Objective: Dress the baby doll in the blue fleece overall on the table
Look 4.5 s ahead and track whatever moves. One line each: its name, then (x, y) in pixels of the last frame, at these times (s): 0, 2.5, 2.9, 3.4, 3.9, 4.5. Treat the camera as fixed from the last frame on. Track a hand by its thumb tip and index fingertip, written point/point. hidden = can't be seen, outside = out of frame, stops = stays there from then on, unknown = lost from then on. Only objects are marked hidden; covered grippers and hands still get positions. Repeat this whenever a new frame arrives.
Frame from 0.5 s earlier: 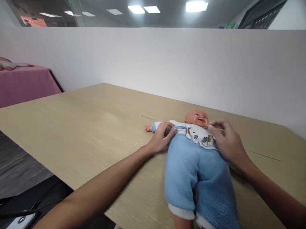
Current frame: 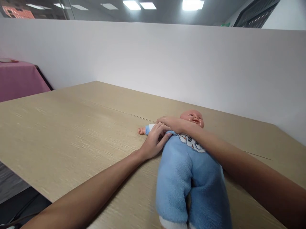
blue fleece overall: (192, 173) (185, 174) (184, 174) (184, 174) (184, 174) (181, 177)

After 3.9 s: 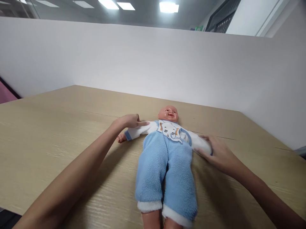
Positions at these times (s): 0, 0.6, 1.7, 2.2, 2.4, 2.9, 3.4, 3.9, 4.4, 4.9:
blue fleece overall: (167, 164) (164, 167) (162, 167) (164, 168) (163, 168) (163, 169) (163, 167) (162, 164) (165, 164) (166, 164)
left hand: (150, 124)/(139, 125) (187, 133)/(186, 131) (186, 129)/(183, 132) (182, 123)/(180, 124) (180, 123)/(179, 123) (180, 127)/(182, 125) (185, 123)/(179, 123) (151, 129)/(150, 132) (148, 137)/(150, 138) (151, 133)/(150, 136)
right hand: (196, 148)/(198, 138) (210, 146)/(213, 138) (194, 136)/(193, 138) (193, 128)/(183, 138) unknown

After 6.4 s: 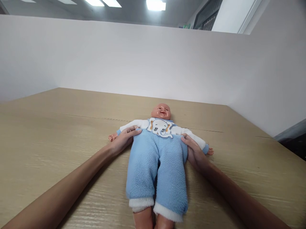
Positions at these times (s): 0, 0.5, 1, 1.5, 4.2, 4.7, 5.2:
baby doll in white top: (160, 137) (160, 137) (160, 137) (161, 136) (132, 122) (140, 126) (150, 129)
blue fleece overall: (158, 161) (158, 161) (158, 161) (156, 163) (121, 143) (133, 147) (144, 151)
right hand: (181, 137)/(182, 139) (183, 137)/(183, 140) (189, 144)/(190, 136) (198, 145)/(204, 136) (151, 137)/(151, 135) (177, 148)/(177, 145) (178, 143)/(177, 142)

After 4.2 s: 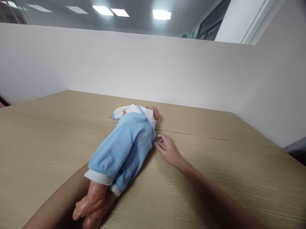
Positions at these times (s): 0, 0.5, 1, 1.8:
baby doll in white top: (137, 127) (146, 131) (155, 135) (165, 143)
blue fleece overall: (127, 148) (138, 152) (149, 157) (162, 164)
right hand: (156, 143)/(156, 140) (182, 155)/(182, 152) (183, 151)/(182, 149) (198, 142)/(190, 145)

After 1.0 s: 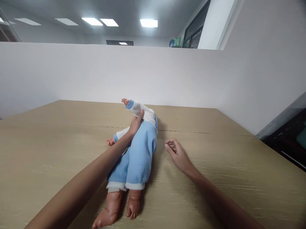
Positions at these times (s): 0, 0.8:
baby doll in white top: (142, 134) (152, 141)
blue fleece overall: (138, 154) (150, 159)
left hand: (143, 109)/(147, 112) (134, 127)/(129, 131)
right hand: (166, 145)/(167, 144) (178, 136)/(173, 139)

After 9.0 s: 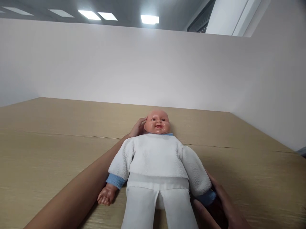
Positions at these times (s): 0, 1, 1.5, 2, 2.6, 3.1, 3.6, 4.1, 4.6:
baby doll in white top: (158, 170) (158, 168) (158, 170) (160, 184) hidden hidden hidden hidden hidden
left hand: (149, 118)/(158, 120) (153, 117)/(161, 121) (153, 118)/(160, 123) (139, 121)/(145, 121) outside unknown

